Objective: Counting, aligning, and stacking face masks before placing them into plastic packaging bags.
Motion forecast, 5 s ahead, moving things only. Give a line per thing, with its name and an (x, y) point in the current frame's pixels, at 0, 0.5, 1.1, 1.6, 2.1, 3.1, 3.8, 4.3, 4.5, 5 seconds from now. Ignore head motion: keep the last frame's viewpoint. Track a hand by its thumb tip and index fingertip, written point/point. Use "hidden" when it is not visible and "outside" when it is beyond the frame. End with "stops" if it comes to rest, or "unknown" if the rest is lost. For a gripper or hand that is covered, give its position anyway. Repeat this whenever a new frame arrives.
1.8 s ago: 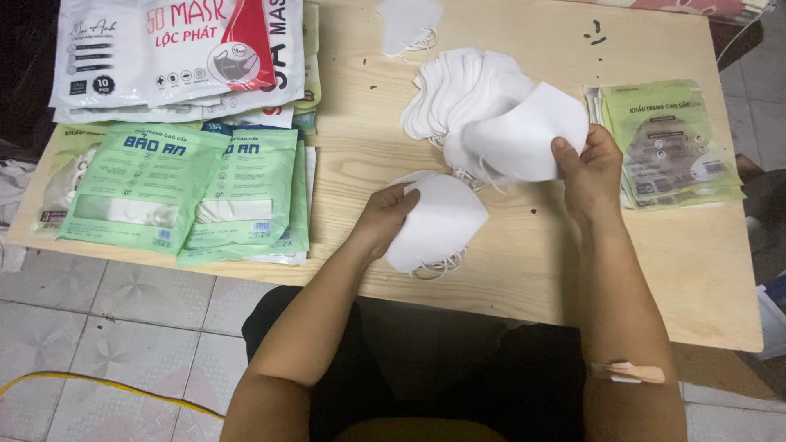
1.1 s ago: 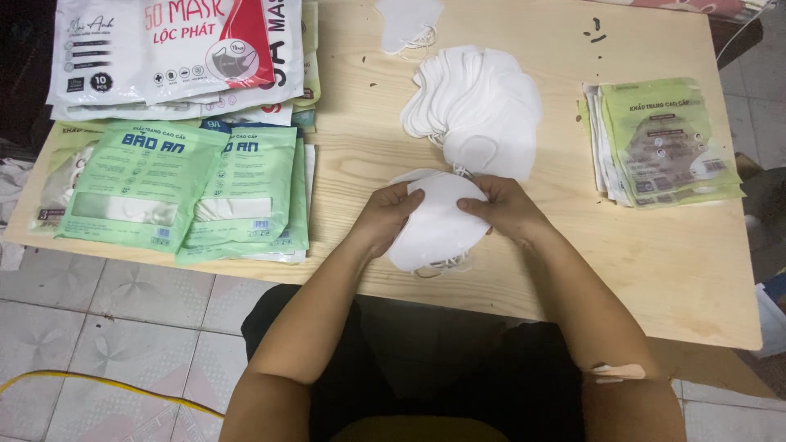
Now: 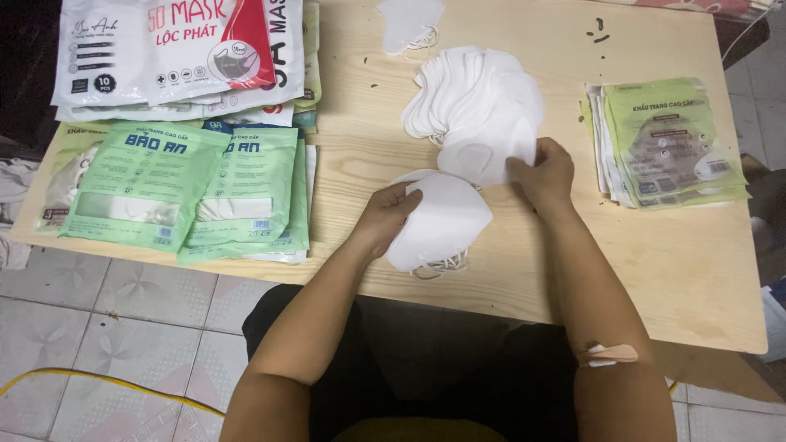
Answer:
white face mask: (489, 147) (468, 200) (440, 218) (441, 219) (440, 219) hidden hidden hidden hidden hidden
white face mask: hidden hidden (494, 133) (492, 139) (499, 138) (445, 217) (442, 218) (440, 214) (436, 214) hidden
white face mask: hidden hidden hidden hidden hidden (490, 138) (487, 144) (536, 131) (526, 166) (449, 209)
left hand: (423, 189)/(428, 186) (418, 187)/(423, 184) (422, 187)/(424, 182) (415, 201)/(408, 173) (421, 200)/(431, 188) (423, 187)/(427, 191) (417, 191)/(421, 188) (413, 187)/(418, 180) (413, 184)/(423, 184) (417, 184)/(429, 183)
right hand: (510, 162)/(525, 154) (497, 184)/(495, 173) (498, 164)/(499, 160) (510, 161)/(552, 126) (536, 144)/(552, 134) (465, 193)/(465, 186) (533, 147)/(543, 142) (598, 122)/(611, 117) (565, 143)/(576, 135) (490, 179)/(488, 170)

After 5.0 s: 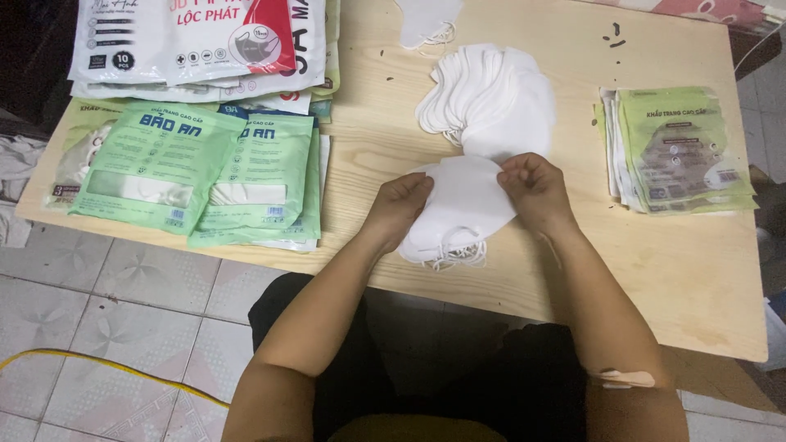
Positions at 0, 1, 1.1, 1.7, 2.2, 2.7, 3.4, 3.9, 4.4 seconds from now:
stack of white face masks: (448, 216) (450, 219) (451, 219) (452, 219) (445, 223) (452, 220) (454, 219) (430, 201) (440, 199)
white face mask: hidden (510, 128) (510, 128) (494, 141) (500, 190) (464, 213) (458, 217) (432, 182) hidden
left hand: (430, 180)/(441, 180) (435, 183)/(442, 181) (434, 183)/(442, 181) (432, 192)/(436, 182) (438, 184)/(444, 183) (432, 186)/(438, 191) (438, 188)/(445, 185) (389, 157)/(397, 157) (406, 166)/(414, 166)
right hand: (502, 178)/(501, 169) (491, 186)/(485, 178) (519, 161)/(517, 153) (528, 148)/(538, 142) (540, 172)/(551, 157) (505, 189)/(508, 177) (479, 194)/(485, 188) (456, 215)/(471, 176) (516, 170)/(537, 136)

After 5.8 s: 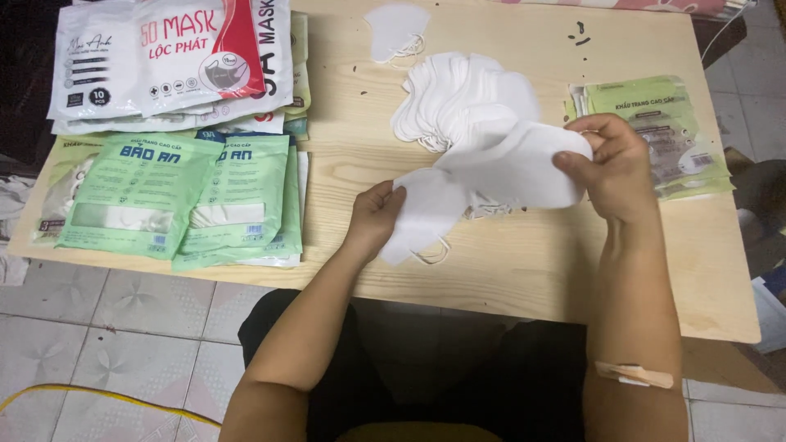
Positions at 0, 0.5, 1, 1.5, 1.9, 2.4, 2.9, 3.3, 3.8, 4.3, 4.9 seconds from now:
stack of white face masks: (422, 215) (434, 222) (433, 225) (434, 226) (433, 228) (432, 225) (432, 225) (431, 224) (429, 225) (437, 226) (435, 224)
white face mask: (516, 166) (452, 218) (438, 222) (444, 226) (436, 228) (434, 226) (435, 226) (434, 224) hidden hidden hidden
white face mask: hidden (488, 152) (488, 152) (488, 152) (488, 152) (488, 152) (484, 161) (485, 163) (464, 214) (446, 223) (442, 222)
left hand: (402, 189)/(410, 199) (413, 193)/(426, 192) (417, 193)/(427, 193) (417, 192)/(427, 193) (419, 196)/(425, 198) (416, 192)/(423, 190) (416, 191)/(421, 191) (414, 191)/(419, 190) (417, 192)/(421, 189) stops
right hand: (555, 157)/(573, 131) (468, 199)/(468, 179) (459, 196)/(455, 184) (455, 201)/(455, 190) (449, 195)/(449, 186) (504, 174)/(521, 142) (503, 174)/(533, 138) (524, 147)/(525, 143) (475, 193)/(477, 182) (450, 199)/(451, 192) (507, 167)/(529, 139)

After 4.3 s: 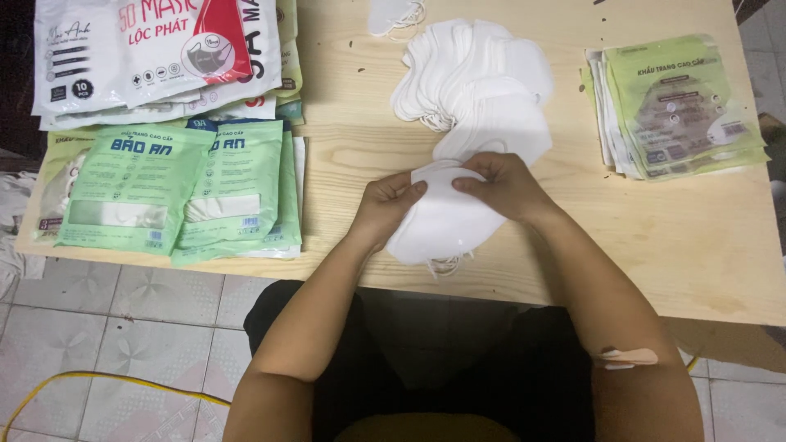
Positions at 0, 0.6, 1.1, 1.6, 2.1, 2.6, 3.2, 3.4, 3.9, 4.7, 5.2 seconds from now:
white face mask: (499, 130) (495, 140) (515, 138) (456, 201) (442, 206) (443, 204) (439, 204) (438, 204) hidden hidden hidden
white face mask: hidden hidden hidden hidden hidden (495, 137) (523, 126) (533, 130) (452, 194) (452, 203) (457, 189)
left hand: (429, 182)/(431, 176) (424, 181)/(426, 173) (418, 179)/(422, 172) (416, 174)/(422, 170) (420, 178)/(423, 171) (414, 189)/(409, 157) (414, 186)/(426, 176) (413, 186)/(426, 176) (416, 173)/(428, 176) stops
right hand: (455, 183)/(456, 176) (517, 146)/(541, 114) (575, 102)/(568, 98) (483, 162)/(479, 155) (492, 146)/(492, 139) (507, 149)/(545, 100) (559, 112)/(579, 97) (584, 112)/(606, 98) (472, 168)/(477, 152) (476, 167)/(480, 154) (491, 150)/(493, 142)

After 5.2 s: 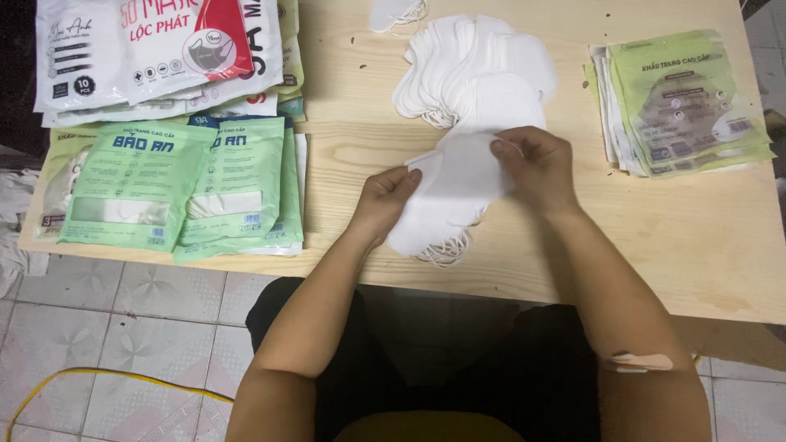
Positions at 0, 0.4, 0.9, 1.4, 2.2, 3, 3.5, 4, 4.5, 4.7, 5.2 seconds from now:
white face mask: (459, 184) (448, 204) (444, 204) (444, 203) hidden hidden hidden hidden hidden hidden hidden
white face mask: hidden (497, 123) (497, 123) (511, 128) (452, 196) (451, 194) (450, 205) (446, 207) stops
white face mask: hidden hidden hidden hidden hidden hidden (497, 122) (497, 122) (489, 136) (488, 138) (495, 133)
right hand: (493, 145)/(495, 137) (468, 163)/(469, 154) (512, 141)/(540, 103) (547, 112)/(558, 106) (476, 168)/(480, 151) (483, 156)/(478, 148) (469, 165)/(465, 158) (507, 144)/(535, 105) (527, 135)/(538, 120) (526, 132)/(538, 115) (534, 113)/(545, 107)

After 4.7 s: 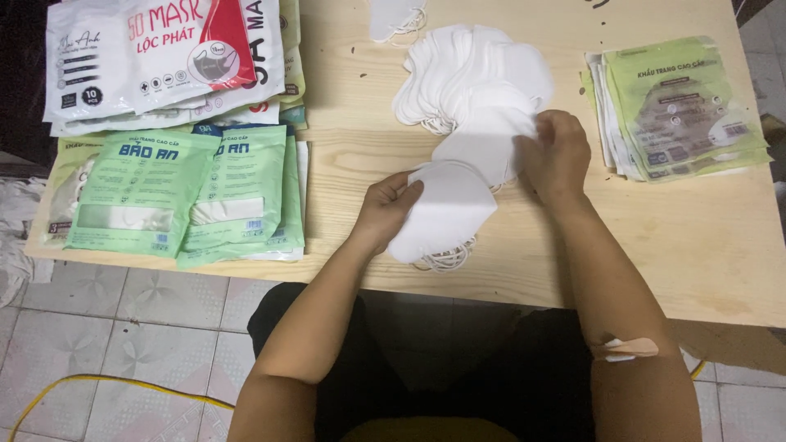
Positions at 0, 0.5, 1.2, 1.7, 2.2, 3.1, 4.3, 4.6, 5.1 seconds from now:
white face mask: (488, 145) (494, 140) (452, 210) (445, 213) (444, 213) hidden hidden hidden hidden
white face mask: hidden hidden (494, 127) (494, 127) (493, 133) (473, 197) (448, 216) stops
right hand: (526, 139)/(538, 122) (533, 121)/(544, 114) (473, 175)/(478, 171) (514, 137)/(541, 106) (521, 128)/(536, 123) (501, 174)/(503, 160) (471, 183)/(470, 181) (503, 149)/(516, 127) (514, 141)/(534, 118)

